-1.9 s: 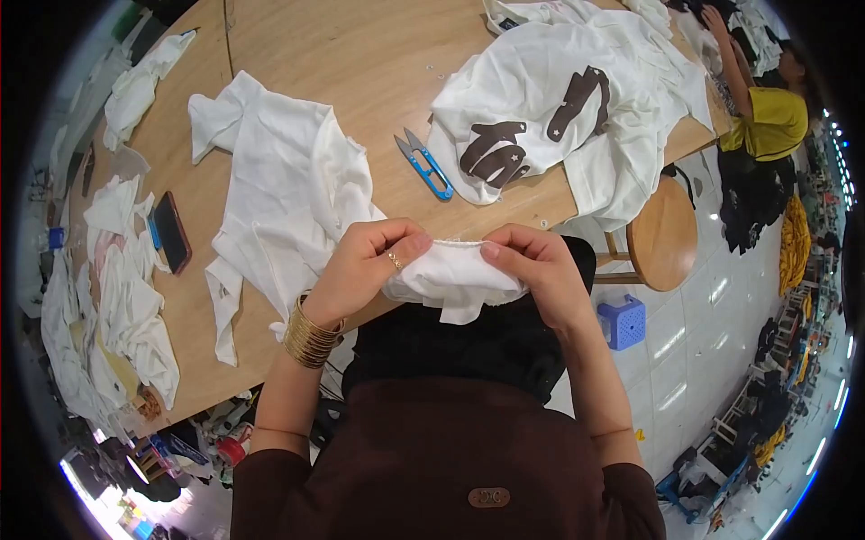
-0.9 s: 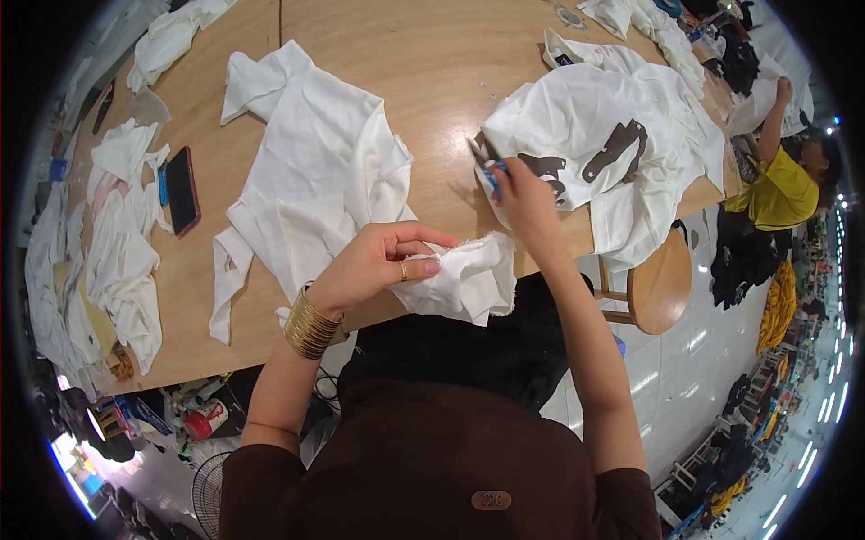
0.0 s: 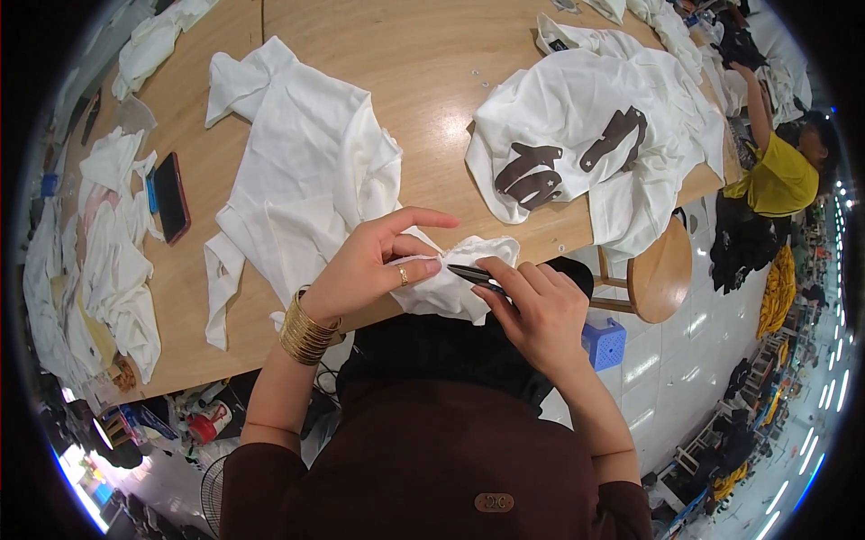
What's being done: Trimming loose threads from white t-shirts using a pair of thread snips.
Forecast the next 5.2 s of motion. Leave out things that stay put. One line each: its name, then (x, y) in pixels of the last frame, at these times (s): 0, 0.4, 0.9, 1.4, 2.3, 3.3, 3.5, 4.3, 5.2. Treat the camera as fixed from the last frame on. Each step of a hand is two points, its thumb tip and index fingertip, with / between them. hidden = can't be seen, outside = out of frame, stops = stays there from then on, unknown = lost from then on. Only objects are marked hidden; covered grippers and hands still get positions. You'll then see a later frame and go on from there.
blue thread snips: (482, 281) (482, 282) (501, 275) (497, 273) (498, 273) (506, 270) (505, 265) (490, 274) (492, 267)
left hand: (441, 266)/(450, 224) (439, 268)/(453, 226) (438, 262)/(452, 224) (446, 256)/(467, 203) (448, 248)/(461, 195) (452, 246)/(463, 194) (453, 247)/(465, 191) (453, 243)/(464, 185) (457, 261)/(451, 256)
right hand: (482, 288)/(490, 264) (475, 289)/(485, 267) (489, 283)/(502, 260) (485, 278)/(498, 259) (487, 280)/(501, 263) (494, 273)/(506, 255) (490, 274)/(501, 261) (478, 281)/(494, 265) (469, 248)/(478, 275)

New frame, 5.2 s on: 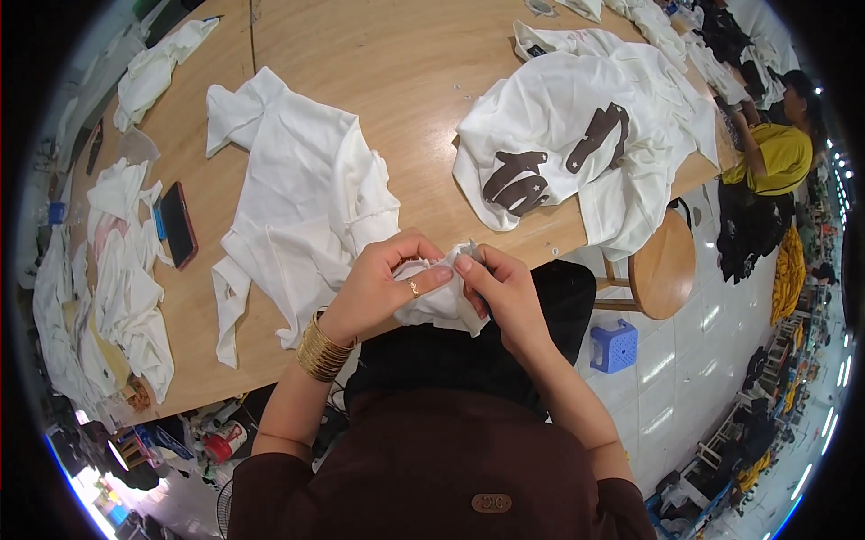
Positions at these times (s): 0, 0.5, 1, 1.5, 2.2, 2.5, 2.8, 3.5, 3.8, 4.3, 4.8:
blue thread snips: (481, 274) (498, 293) (499, 293) (560, 251) (544, 241) (507, 256) (518, 253) (477, 292) (463, 296) (468, 294) (475, 307)
left hand: (445, 271)/(441, 267) (447, 278)/(438, 281) (434, 263)/(426, 263) (424, 269)/(430, 264) (436, 252)/(440, 270) (435, 261)/(440, 271) (434, 254)/(453, 265) (411, 263)/(416, 273) (409, 264)/(421, 273) (416, 267)/(431, 276) (425, 268)/(436, 279)
right hand: (456, 258)/(469, 283) (494, 245)/(497, 291) (470, 283)/(490, 254) (530, 232)/(523, 255) (521, 239)/(524, 219) (469, 270)/(470, 267) (496, 238)/(505, 228) (459, 293)/(459, 311) (446, 300)/(451, 312) (448, 294)/(451, 310) (472, 267)/(458, 316)

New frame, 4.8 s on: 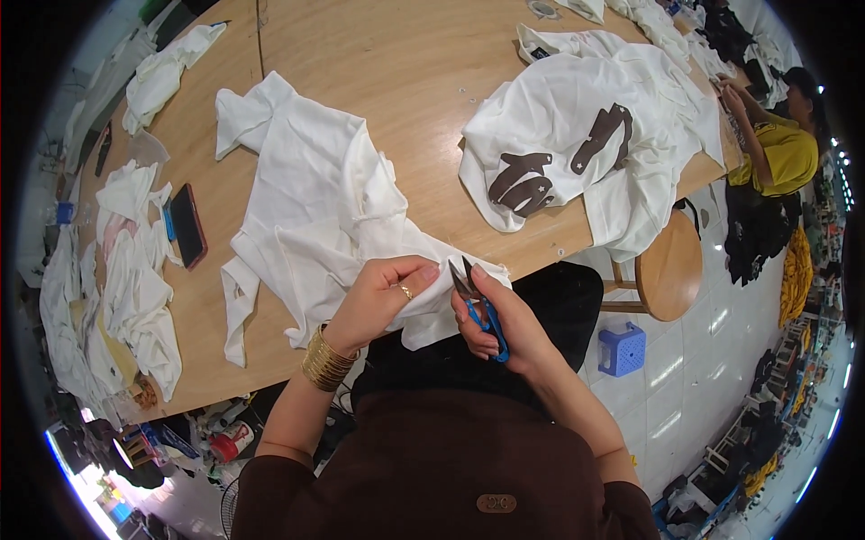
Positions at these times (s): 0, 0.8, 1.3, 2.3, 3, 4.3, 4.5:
blue thread snips: (480, 306) (468, 301) (466, 301) (471, 290) (483, 305) (520, 271) (530, 278)
left hand: (431, 268)/(442, 279) (428, 254)/(435, 281) (431, 258)/(426, 286) (429, 274)/(438, 271) (444, 288)/(436, 286) (469, 290)/(469, 285) (438, 268)/(446, 283)
right hand: (477, 266)/(464, 315) (445, 296)/(456, 334) (440, 295)/(455, 333) (456, 292)/(469, 291) (466, 262)/(472, 308) (493, 265)/(493, 261) (507, 282)/(503, 264)

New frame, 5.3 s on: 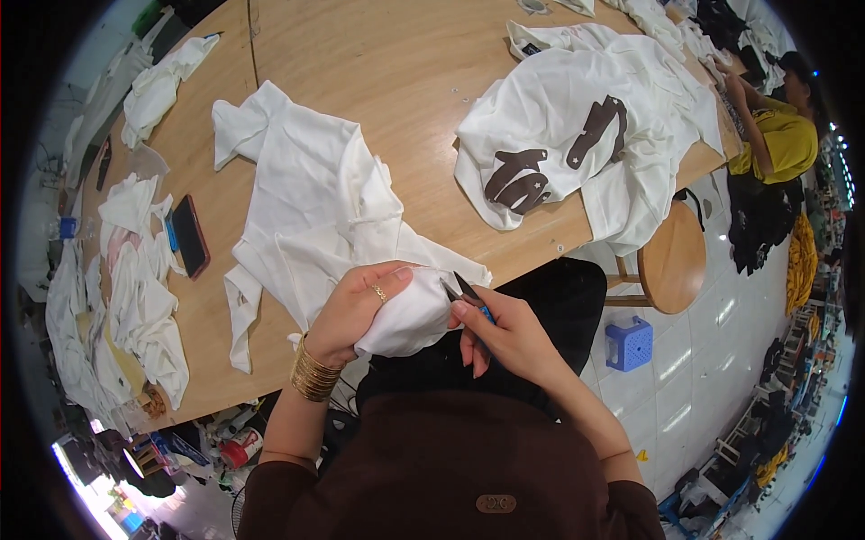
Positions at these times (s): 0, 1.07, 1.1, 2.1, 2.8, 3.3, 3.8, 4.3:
blue thread snips: (476, 304) (488, 308) (489, 307) (467, 314) (483, 294) (481, 292) (502, 316) (500, 289)
left hand: (406, 270)/(429, 276) (418, 276)/(440, 280) (420, 276)/(442, 281) (428, 276)/(452, 281) (432, 278)/(449, 281) (433, 279)/(448, 277) (442, 285)/(449, 288) (427, 287)/(432, 297)
right hand: (457, 305)/(457, 326) (487, 265)/(476, 320) (488, 265)/(477, 318) (471, 280)/(455, 334) (455, 297)/(456, 306) (455, 296)/(467, 296) (494, 262)/(497, 312) (472, 299)/(469, 272)

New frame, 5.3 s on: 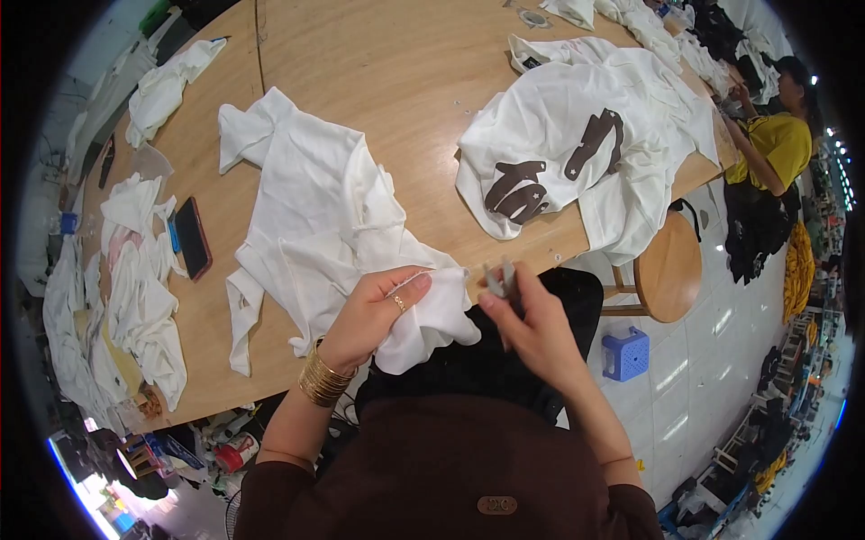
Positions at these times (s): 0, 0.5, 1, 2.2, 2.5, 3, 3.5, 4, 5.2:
blue thread snips: (503, 288) (482, 301) (455, 308) (463, 301) (467, 295) (457, 307) (459, 306) (465, 300) (466, 304)
left hand: (424, 279)/(445, 283) (408, 280)/(422, 280) (399, 278)/(420, 286) (410, 282)/(433, 288) (419, 287)/(441, 293) (416, 287)/(438, 291) (420, 285)/(444, 294) (427, 287)/(446, 298) (431, 289)/(446, 288)
right hand: (482, 299)/(496, 283) (466, 311)/(484, 306) (443, 317)/(459, 314) (449, 310)/(467, 314) (455, 305)/(469, 304) (441, 318)/(458, 310) (443, 315)/(460, 306) (445, 307)/(461, 305) (447, 312)/(467, 315)

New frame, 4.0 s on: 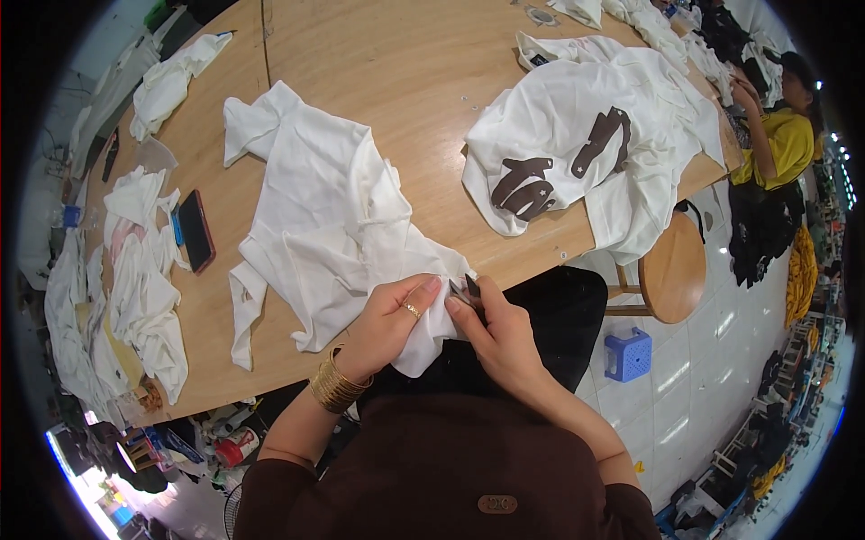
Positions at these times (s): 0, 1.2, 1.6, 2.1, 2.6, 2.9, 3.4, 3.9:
blue thread snips: (470, 296) (471, 300) (482, 299) (542, 312) (502, 284) (494, 294) (509, 288) (475, 307)
left hand: (433, 282)/(452, 293) (436, 284)/(451, 284) (445, 289)/(457, 289) (428, 281)/(432, 289) (404, 273)/(408, 283) (443, 302)/(443, 295) (419, 295)/(416, 293) (418, 291)/(421, 296)
right hand: (450, 302)/(466, 300) (452, 308)/(472, 311) (458, 293)/(463, 315) (549, 247)/(540, 291) (470, 292)/(474, 284) (463, 301)/(475, 298) (491, 296)/(510, 277) (464, 320)/(481, 312)

